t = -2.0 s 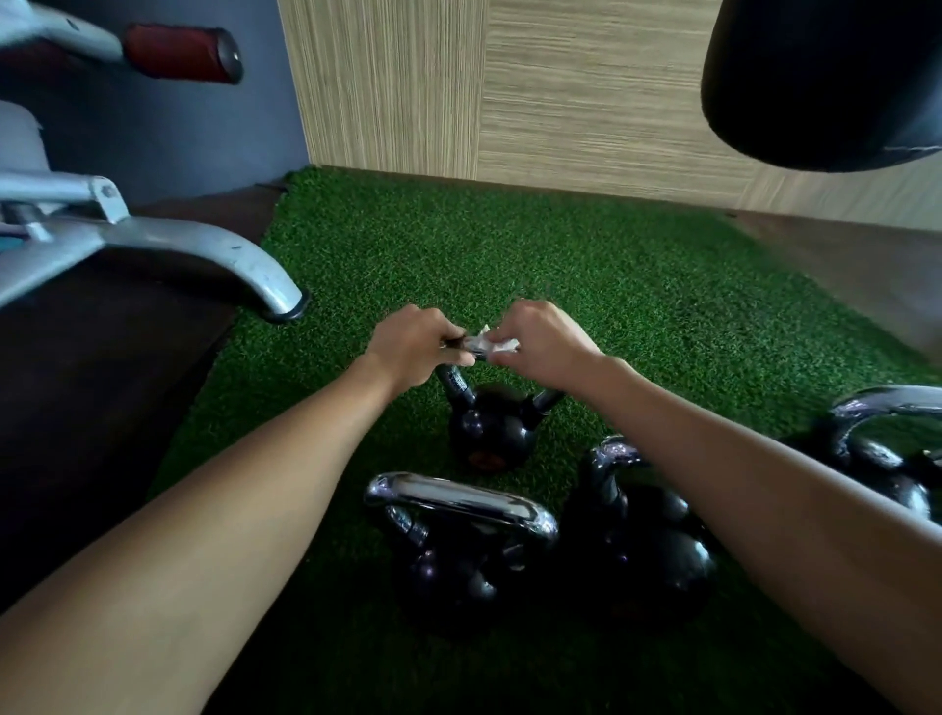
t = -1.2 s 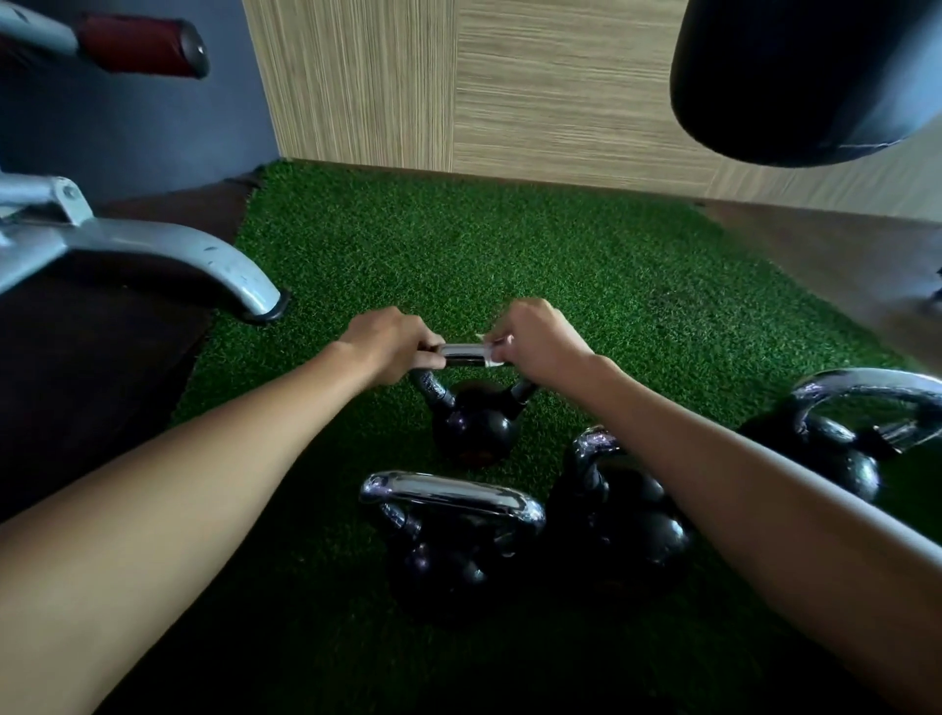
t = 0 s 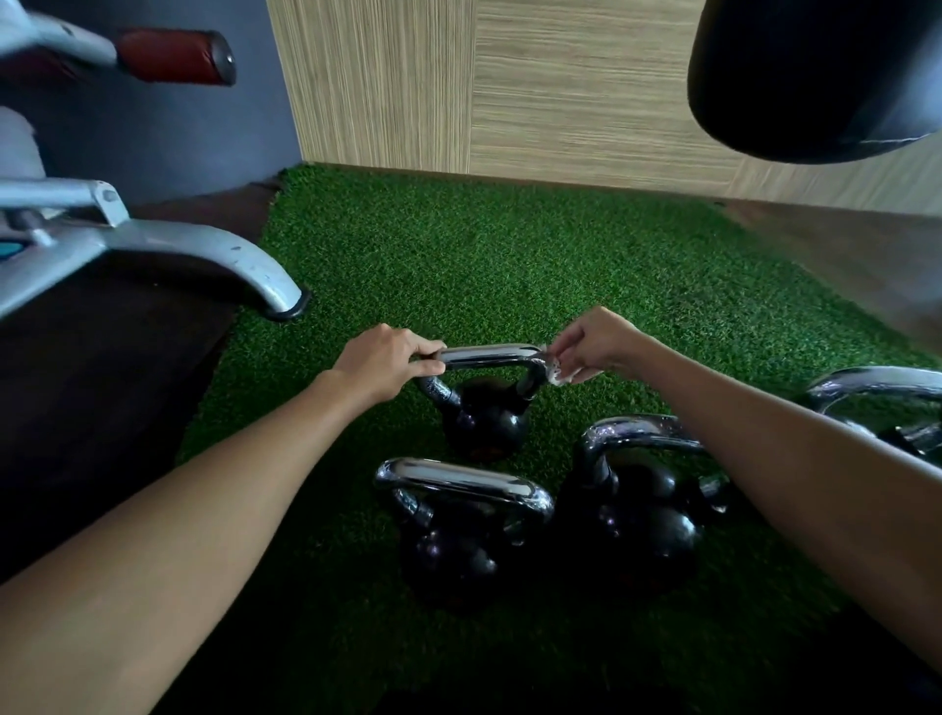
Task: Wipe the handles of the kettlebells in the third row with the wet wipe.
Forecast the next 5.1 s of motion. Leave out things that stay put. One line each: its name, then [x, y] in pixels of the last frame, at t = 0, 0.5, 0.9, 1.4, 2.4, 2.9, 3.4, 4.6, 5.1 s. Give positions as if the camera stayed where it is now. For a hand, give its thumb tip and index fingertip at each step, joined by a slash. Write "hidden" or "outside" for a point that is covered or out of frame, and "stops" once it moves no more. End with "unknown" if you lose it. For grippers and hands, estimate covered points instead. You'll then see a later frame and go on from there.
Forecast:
white wet wipe: [556, 370] [551, 394] [500, 296] [432, 322] [438, 338] [435, 364] [449, 369] [492, 362] [500, 344]
small black kettlebell with chrome handle: [487, 401] [487, 401] [487, 401] [487, 401] [487, 401] [485, 398] [488, 396] [512, 396] [513, 402]
left hand: [444, 361]/[441, 340] [459, 350]/[453, 329] [475, 306]/[468, 327] [442, 320]/[439, 315] [438, 348]/[440, 337] [437, 372]/[429, 363] [448, 369]/[430, 372] [488, 370]/[483, 372] [493, 350]/[489, 337]
right hand: [562, 374]/[553, 361] [561, 402]/[552, 390] [520, 315]/[511, 292] [505, 350]/[503, 319] [530, 348]/[528, 338] [531, 349]/[530, 337] [553, 355]/[540, 338] [531, 386]/[553, 387] [531, 387]/[550, 386]

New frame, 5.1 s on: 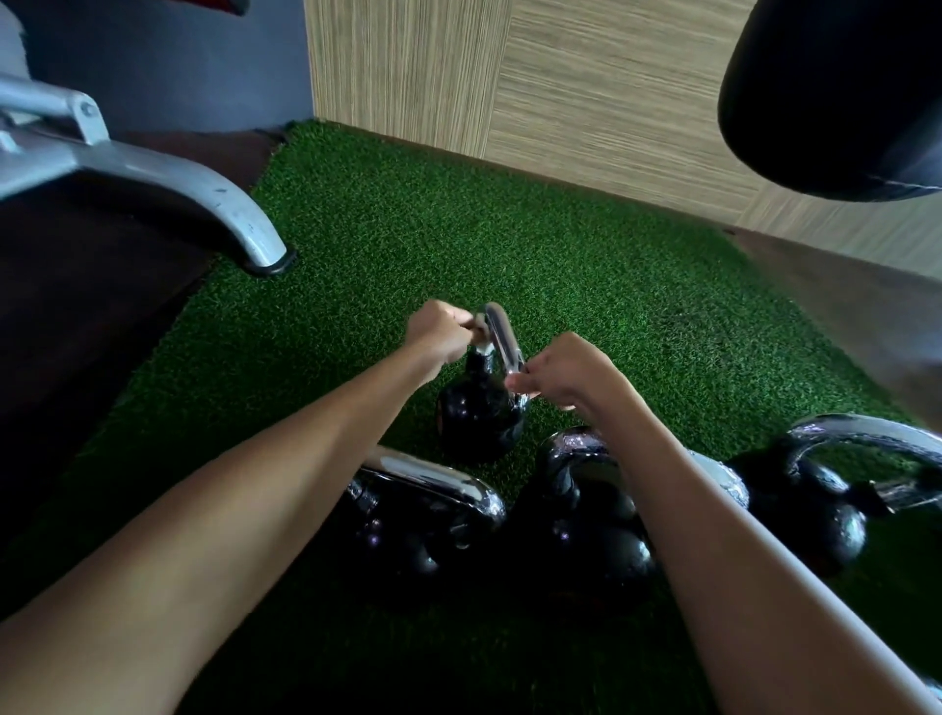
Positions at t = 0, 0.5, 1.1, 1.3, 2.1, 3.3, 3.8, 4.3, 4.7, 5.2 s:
white wet wipe: [481, 333] [491, 365] [491, 412] [491, 416] [540, 317] [478, 351] [453, 317] [442, 338] [433, 388] [431, 405]
small black kettlebell with chrome handle: [483, 395] [482, 393] [481, 398] [480, 398] [481, 396] [473, 396] [461, 395] [458, 396] [448, 392] [438, 389]
left hand: [472, 338]/[471, 325] [495, 365]/[490, 359] [490, 408]/[486, 402] [487, 412]/[481, 401] [493, 342]/[501, 329] [471, 360]/[457, 330] [432, 364]/[431, 345] [426, 356]/[424, 334] [426, 350]/[406, 326] [416, 349]/[396, 325]
right hand: [504, 382]/[525, 385] [503, 380]/[526, 387] [510, 383]/[528, 390] [510, 380]/[532, 393] [538, 336]/[540, 331] [495, 348]/[493, 356] [446, 313]/[450, 327] [442, 341]/[445, 346] [432, 397]/[438, 396] [444, 404]/[445, 400]

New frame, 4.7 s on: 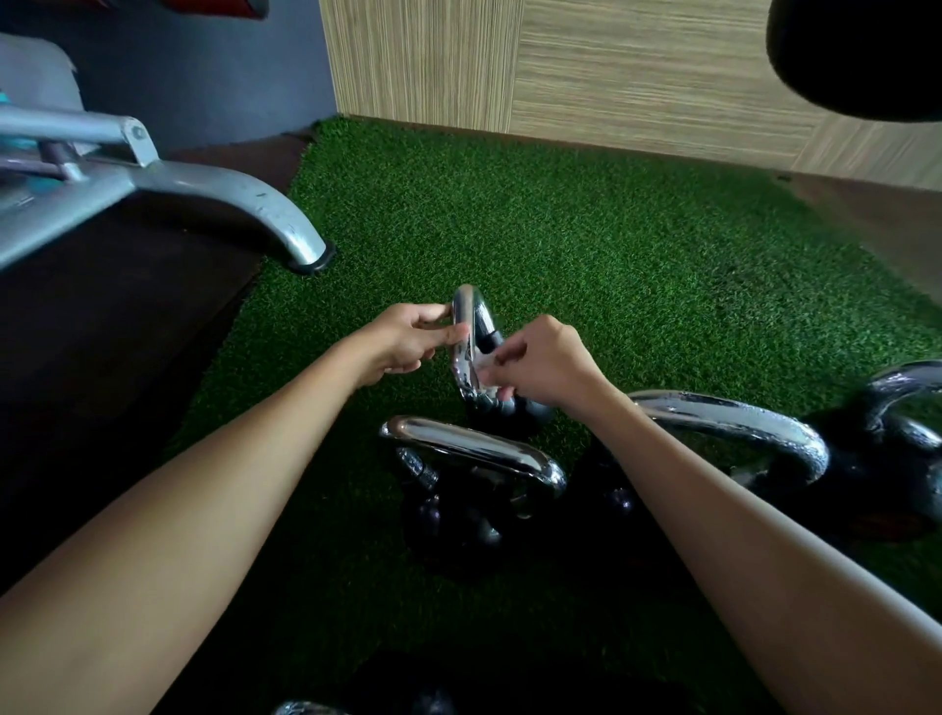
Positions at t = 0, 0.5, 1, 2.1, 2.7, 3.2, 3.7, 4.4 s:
white wet wipe: [483, 364] [481, 382] [475, 377] [475, 307] [519, 319] [571, 329] [575, 332] [606, 303]
small black kettlebell with chrome handle: [496, 369] [486, 366] [487, 362] [497, 371] [512, 369] [534, 372] [530, 365] [526, 357]
left hand: [472, 328]/[449, 307] [463, 327]/[440, 307] [463, 335]/[439, 312] [458, 347]/[450, 325] [519, 320]/[503, 291] [527, 299]/[561, 283] [496, 300]/[498, 298] [484, 310]/[477, 290]
right hand: [482, 374]/[488, 372] [493, 381]/[494, 377] [479, 389]/[473, 386] [466, 299]/[475, 309] [525, 317]/[528, 320] [564, 350]/[564, 342] [564, 363]/[570, 344] [601, 318]/[593, 299]

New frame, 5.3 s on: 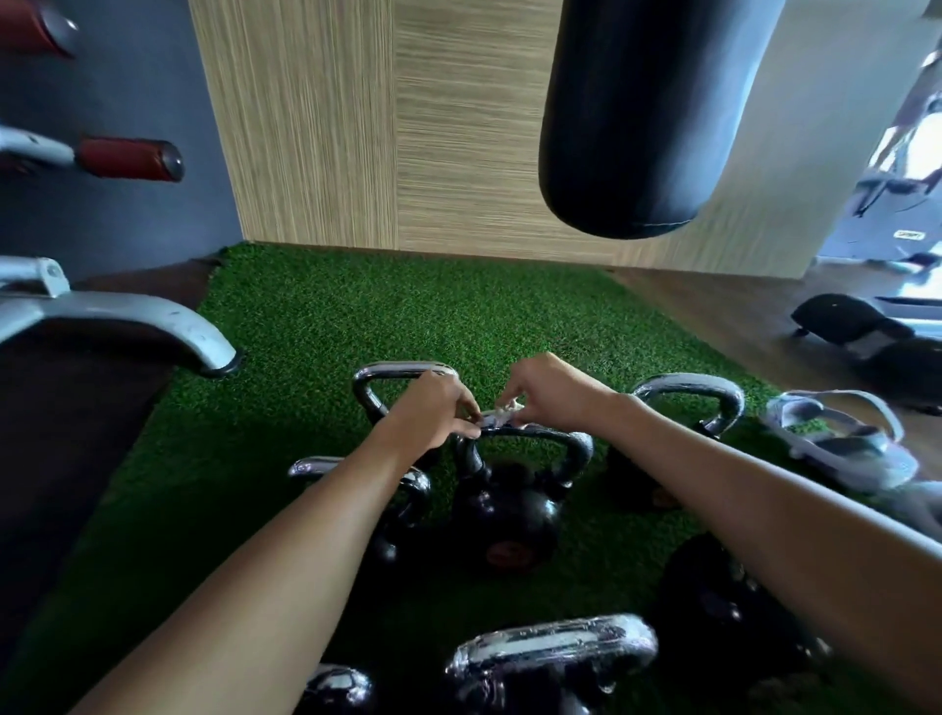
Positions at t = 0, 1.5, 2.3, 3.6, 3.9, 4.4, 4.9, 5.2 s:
white wet wipe: [500, 416] [577, 486] [508, 394] [507, 465] [498, 438] [480, 434] [487, 411] [510, 412]
medium black kettlebell with chrome handle: [511, 494] [511, 494] [511, 494] [542, 498] [537, 490] [524, 474] stops
left hand: [481, 437]/[478, 419] [482, 429]/[480, 415] [511, 399]/[502, 403] [517, 456]/[508, 446] [501, 425]/[495, 429] [476, 435]/[462, 439] [491, 401]/[486, 408] [518, 407]/[506, 411]
right hand: [506, 420]/[499, 403] [571, 494]/[580, 489] [509, 404]/[518, 383] [607, 468]/[609, 441] [581, 452]/[609, 465] [562, 442]/[586, 456] [570, 457]/[579, 461] [579, 462]/[569, 448]

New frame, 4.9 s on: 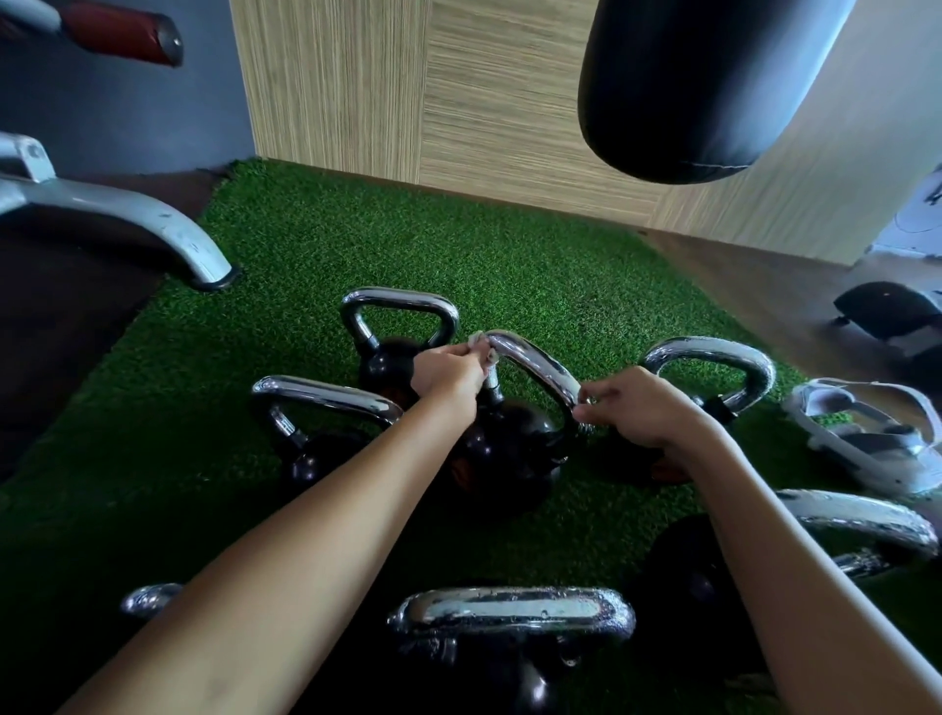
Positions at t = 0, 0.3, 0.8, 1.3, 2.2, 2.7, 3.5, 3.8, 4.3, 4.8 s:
white wet wipe: [483, 351] [508, 354] [531, 380] [537, 472] [566, 398] [647, 391] [540, 376] [516, 385] [496, 332] [487, 376]
medium black kettlebell with chrome handle: [512, 426] [517, 426] [518, 432] [524, 431] [531, 436] [537, 434] [516, 432] [515, 431] stops
left hand: [488, 339]/[482, 347] [518, 349]/[503, 353] [549, 383]/[526, 386] [556, 468]/[543, 458] [570, 404]/[564, 406] [597, 402]/[536, 330] [520, 415]/[503, 334] [505, 421]/[494, 339] [490, 427]/[475, 338] [487, 428]/[472, 344]
right hand: [568, 411]/[578, 416] [577, 416]/[568, 400] [556, 419]/[560, 435] [563, 425]/[572, 447] [558, 422]/[566, 378] [632, 387]/[657, 379] [529, 366]/[556, 360] [515, 378]/[521, 378] [500, 340]/[505, 325] [480, 386]/[487, 367]

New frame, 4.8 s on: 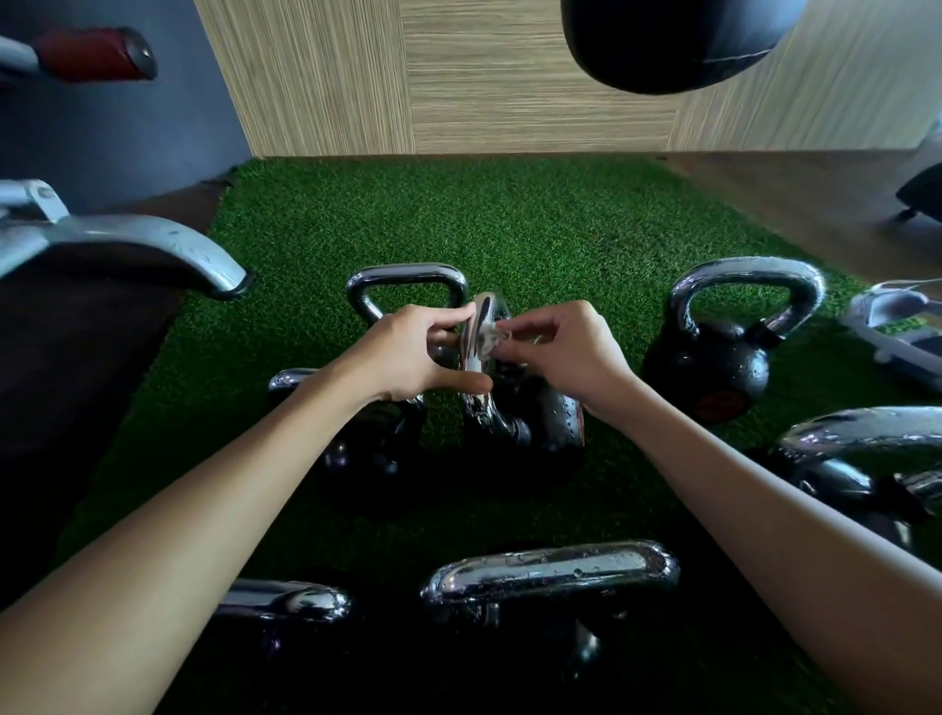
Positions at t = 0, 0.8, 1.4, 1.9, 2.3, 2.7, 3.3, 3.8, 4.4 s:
white wet wipe: [495, 339] [499, 419] [475, 367] [482, 351] [495, 335] [517, 353] [585, 331] [577, 361] [626, 352]
medium black kettlebell with chrome handle: [524, 394] [510, 404] [506, 407] [506, 406] [509, 405] [511, 404] [548, 402] [544, 394] [536, 403]
left hand: [498, 392]/[477, 308] [484, 396]/[462, 308] [474, 404]/[449, 311] [480, 403]/[454, 306] [485, 401]/[461, 305] [505, 393]/[480, 298] [524, 318]/[551, 284] [523, 297]/[580, 306] [516, 340]/[510, 316]
right hand: [489, 350]/[493, 330] [496, 429]/[500, 410] [469, 376]/[466, 365] [468, 352]/[478, 341] [489, 337]/[498, 329] [502, 360]/[515, 352] [561, 336]/[578, 335] [530, 387]/[593, 396] [602, 371]/[612, 323]

